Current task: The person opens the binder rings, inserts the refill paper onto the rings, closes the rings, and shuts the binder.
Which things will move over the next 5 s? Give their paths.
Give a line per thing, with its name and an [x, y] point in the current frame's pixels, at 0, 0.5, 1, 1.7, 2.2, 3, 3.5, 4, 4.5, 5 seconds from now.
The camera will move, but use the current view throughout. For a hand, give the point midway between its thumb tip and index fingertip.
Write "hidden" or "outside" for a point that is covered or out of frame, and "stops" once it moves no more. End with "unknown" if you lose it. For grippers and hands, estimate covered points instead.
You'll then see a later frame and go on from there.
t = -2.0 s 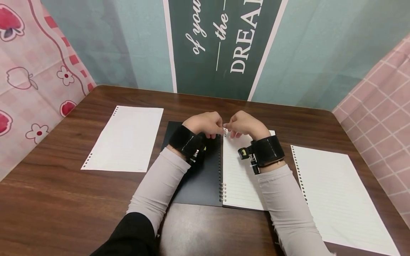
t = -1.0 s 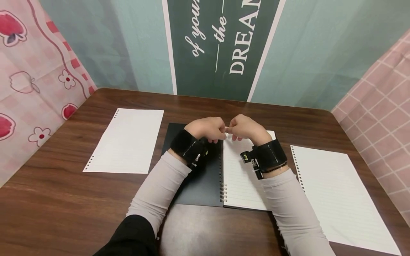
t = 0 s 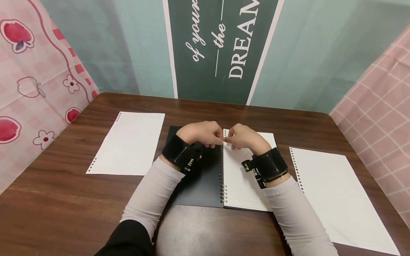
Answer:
left hand: [223, 144] [220, 149] [223, 157] [221, 170] [220, 181] [216, 184] [220, 185] [219, 184] [218, 181] [220, 195]
right hand: [232, 143] [232, 147] [236, 152] [240, 160] [243, 167] [245, 180] [236, 188] [233, 186] [234, 185] [241, 193]

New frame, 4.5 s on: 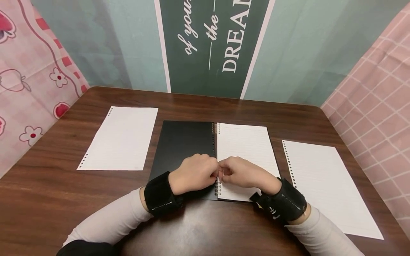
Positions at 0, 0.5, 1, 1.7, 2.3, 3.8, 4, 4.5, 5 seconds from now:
left hand: [211, 177] [213, 190] [213, 196] [215, 196] [216, 196] [215, 193] stops
right hand: [227, 180] [234, 188] [228, 198] [228, 198] [228, 181] stops

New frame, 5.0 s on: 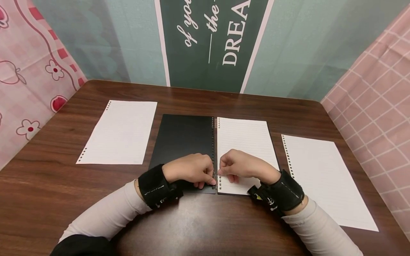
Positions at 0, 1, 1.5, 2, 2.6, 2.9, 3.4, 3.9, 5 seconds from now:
left hand: [214, 188] [212, 187] [212, 187] [213, 187] [216, 179] [220, 174] [227, 166] [238, 163] [255, 163]
right hand: [228, 176] [229, 176] [229, 176] [230, 177] [232, 176] [234, 173] [240, 166] [246, 160] [266, 145]

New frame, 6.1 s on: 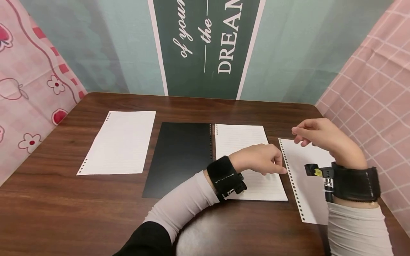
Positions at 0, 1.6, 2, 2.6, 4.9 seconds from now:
left hand: [287, 173] [306, 182] [307, 178] [305, 171] [290, 152]

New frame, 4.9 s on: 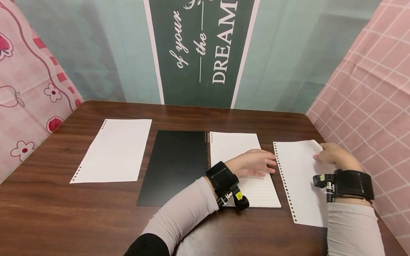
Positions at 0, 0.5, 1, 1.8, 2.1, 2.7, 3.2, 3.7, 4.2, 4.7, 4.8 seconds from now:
white lined refill sheet with a full row of holes: [309, 181] [311, 178] [312, 173] [306, 170] [304, 169] [302, 167] [304, 165] [304, 163] [303, 159] [300, 156] [297, 155]
left hand: [281, 158] [281, 160] [282, 163] [288, 168] [288, 168] [286, 166] [285, 161] [284, 160] [280, 157] [276, 152] [274, 150]
right hand: [325, 154] [329, 150] [334, 146] [328, 138] [326, 138] [323, 137] [322, 135] [324, 133] [331, 123] [326, 130] [327, 133]

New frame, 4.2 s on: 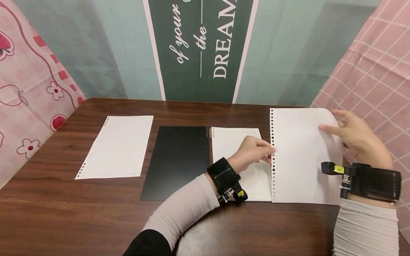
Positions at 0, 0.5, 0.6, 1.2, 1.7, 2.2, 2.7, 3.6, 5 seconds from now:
white lined refill sheet with a full row of holes: [305, 154] [302, 151] [299, 150] [292, 144] [286, 143] [280, 143] [274, 144] [267, 146] [252, 150]
left hand: [282, 152] [278, 147] [276, 145] [268, 139] [262, 136] [257, 137] [250, 137] [244, 137] [230, 140]
right hand: [334, 117] [330, 124] [330, 127] [330, 134] [321, 132] [312, 131] [306, 133] [301, 135] [285, 140]

